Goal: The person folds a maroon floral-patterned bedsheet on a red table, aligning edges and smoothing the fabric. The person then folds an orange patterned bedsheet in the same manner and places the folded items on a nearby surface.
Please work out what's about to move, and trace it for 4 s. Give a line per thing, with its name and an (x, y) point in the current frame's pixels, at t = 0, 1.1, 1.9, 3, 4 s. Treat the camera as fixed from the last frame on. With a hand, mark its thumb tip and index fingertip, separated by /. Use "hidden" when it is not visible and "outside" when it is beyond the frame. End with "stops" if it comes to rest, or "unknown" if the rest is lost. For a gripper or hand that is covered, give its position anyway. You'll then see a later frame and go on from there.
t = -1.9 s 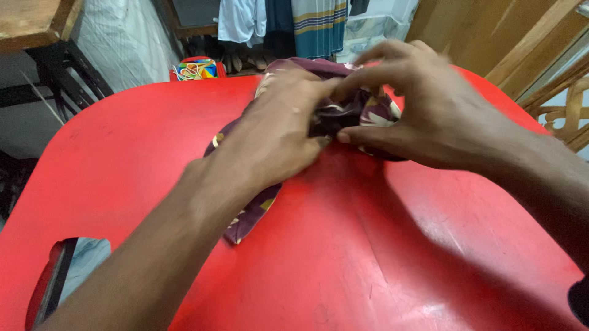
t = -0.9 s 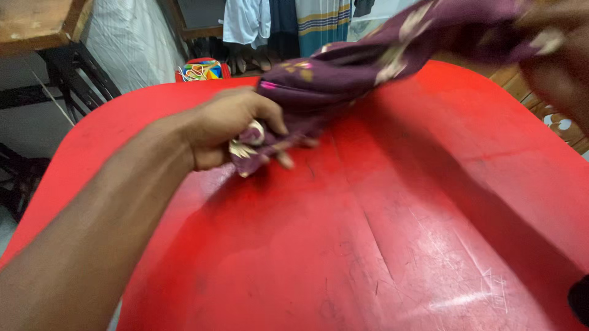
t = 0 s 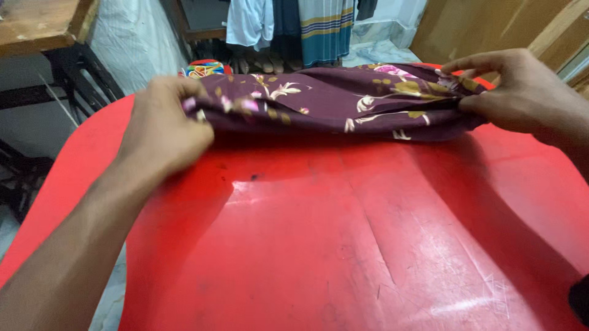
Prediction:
maroon floral bedsheet: (336, 101) (323, 124) (327, 119) (357, 128) (360, 119)
left hand: (197, 119)/(205, 105) (202, 154)/(209, 115) (196, 156)/(191, 119) (233, 174)/(209, 129) (213, 162)/(223, 111)
right hand: (460, 104)/(447, 73) (309, 143)/(306, 119) (396, 121)/(391, 115) (414, 158)/(437, 116) (437, 142)/(450, 139)

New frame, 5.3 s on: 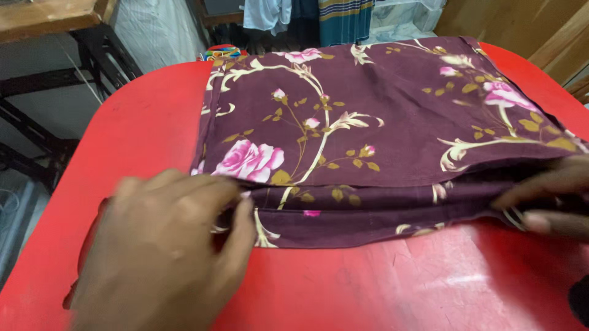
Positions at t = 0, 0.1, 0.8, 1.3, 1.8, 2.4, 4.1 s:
maroon floral bedsheet: (368, 143) (364, 142) (358, 130) (349, 129) (350, 131) (340, 130) (353, 124)
left hand: (238, 213)/(235, 203) (251, 201)/(259, 179) (260, 216)/(243, 118) (265, 214)/(237, 131) (178, 206)/(195, 142) (383, 280)/(386, 235) (475, 232)/(453, 228)
right hand: (514, 220)/(489, 203) (495, 197)/(493, 189) (287, 149)/(300, 153) (269, 122)/(268, 102) (284, 138)/(280, 124) (328, 143)/(317, 125) (426, 114)/(417, 102)

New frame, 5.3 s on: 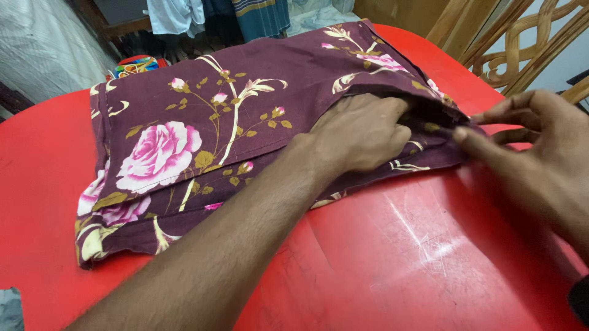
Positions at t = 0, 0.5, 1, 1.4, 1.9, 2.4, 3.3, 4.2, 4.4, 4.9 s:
maroon floral bedsheet: (262, 129) (265, 128) (263, 127) (263, 127) (297, 124) (286, 123) (261, 124) (261, 125) (263, 120) (273, 132)
left hand: (396, 130)/(392, 123) (387, 114)/(391, 93) (394, 108)/(385, 98) (377, 114)/(373, 111) (311, 101)/(302, 88) (266, 152)/(256, 135) (193, 178)/(167, 207) (193, 173)/(168, 185) (193, 170)/(165, 175) (214, 210)/(172, 235)
right hand: (463, 136)/(486, 116) (472, 140)/(488, 105) (476, 120)/(491, 104) (491, 128)/(503, 111) (505, 154)/(508, 138) (431, 108)/(414, 73) (412, 116)/(415, 68) (361, 118)/(376, 123) (365, 122)/(374, 105) (374, 156)/(384, 137)

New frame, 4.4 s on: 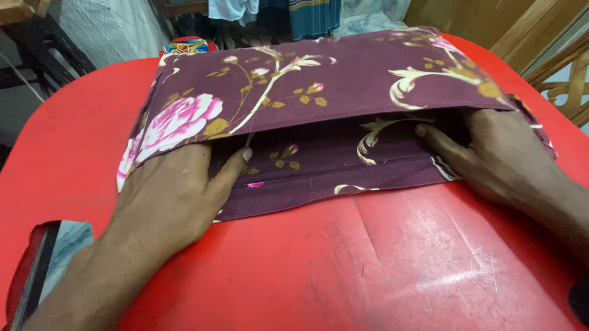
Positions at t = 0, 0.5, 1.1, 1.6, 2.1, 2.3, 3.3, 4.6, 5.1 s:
maroon floral bedsheet: (318, 115) (324, 129) (327, 133) (326, 128) (326, 133) (326, 132) (327, 130) (320, 130) (325, 114)
left hand: (244, 155)/(215, 155) (257, 197)/(212, 214) (276, 201)/(240, 160) (222, 266)/(223, 209) (120, 258)/(156, 204) (137, 255)/(164, 191) (203, 226)/(224, 177) (159, 202)/(194, 180) (164, 113)/(178, 111)
right hand: (424, 132)/(434, 115) (427, 170)/(438, 151) (434, 170)/(467, 197) (472, 222)/(472, 170) (541, 177)/(522, 166) (530, 178)/(506, 157) (467, 205)/(422, 161) (499, 168)/(468, 168) (453, 125)/(432, 103)

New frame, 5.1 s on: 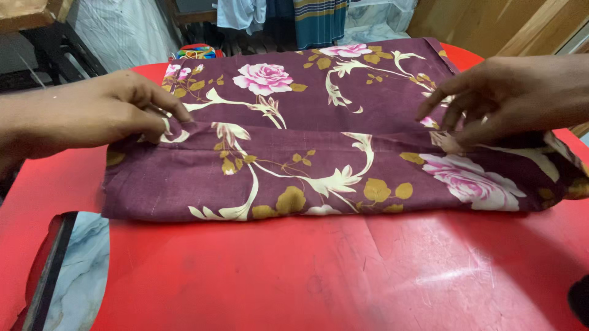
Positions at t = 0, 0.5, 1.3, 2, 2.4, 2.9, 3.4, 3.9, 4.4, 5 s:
maroon floral bedsheet: (327, 133) (325, 124) (322, 116) (326, 120) (323, 125) (322, 124) (324, 124) (324, 151) (316, 151) (316, 157)
left hand: (168, 133)/(182, 130) (146, 118)/(167, 97) (148, 110)/(140, 86) (147, 151)/(126, 132) (131, 160)/(104, 151) (149, 144)/(117, 121) (261, 165)/(227, 110) (250, 191)/(202, 146) (269, 140)/(226, 99) (257, 84)/(209, 56)
right hand: (453, 146)/(432, 122) (473, 115)/(458, 104) (492, 100)/(501, 79) (520, 138)/(537, 118) (518, 143)/(528, 141) (508, 120)/(518, 121) (445, 132)/(464, 84) (444, 153)/(471, 123) (417, 70)/(446, 82) (410, 38)/(432, 53)

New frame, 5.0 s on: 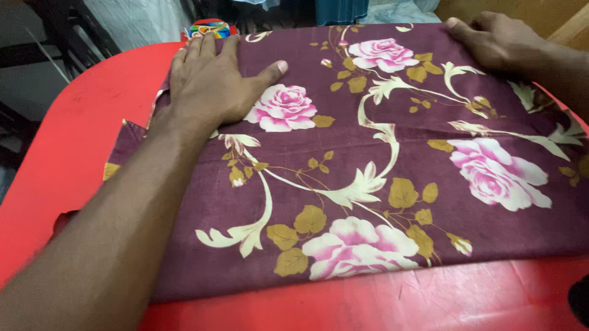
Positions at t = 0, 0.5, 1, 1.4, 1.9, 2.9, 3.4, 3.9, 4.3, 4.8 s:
maroon floral bedsheet: (336, 152) (328, 152) (328, 147) (320, 149) (322, 144) (335, 145) (320, 141) (312, 140) (330, 143) (328, 177)
left hand: (280, 71)/(228, 37) (235, 60)/(201, 31) (194, 42)/(169, 36) (191, 32)/(168, 31) (168, 22)/(157, 27) (97, 183)/(99, 185) (85, 226)/(80, 189) (239, 147)/(228, 103) (260, 183)/(233, 116) (263, 246)/(221, 158)
right hand: (449, 24)/(471, 42) (423, 46)/(442, 33) (412, 69)/(436, 42) (413, 69)/(437, 43) (413, 72)/(437, 44) (155, 194)/(142, 148) (141, 237)/(129, 150) (277, 185)/(284, 120) (436, 157)/(448, 96) (452, 203)/(473, 130)

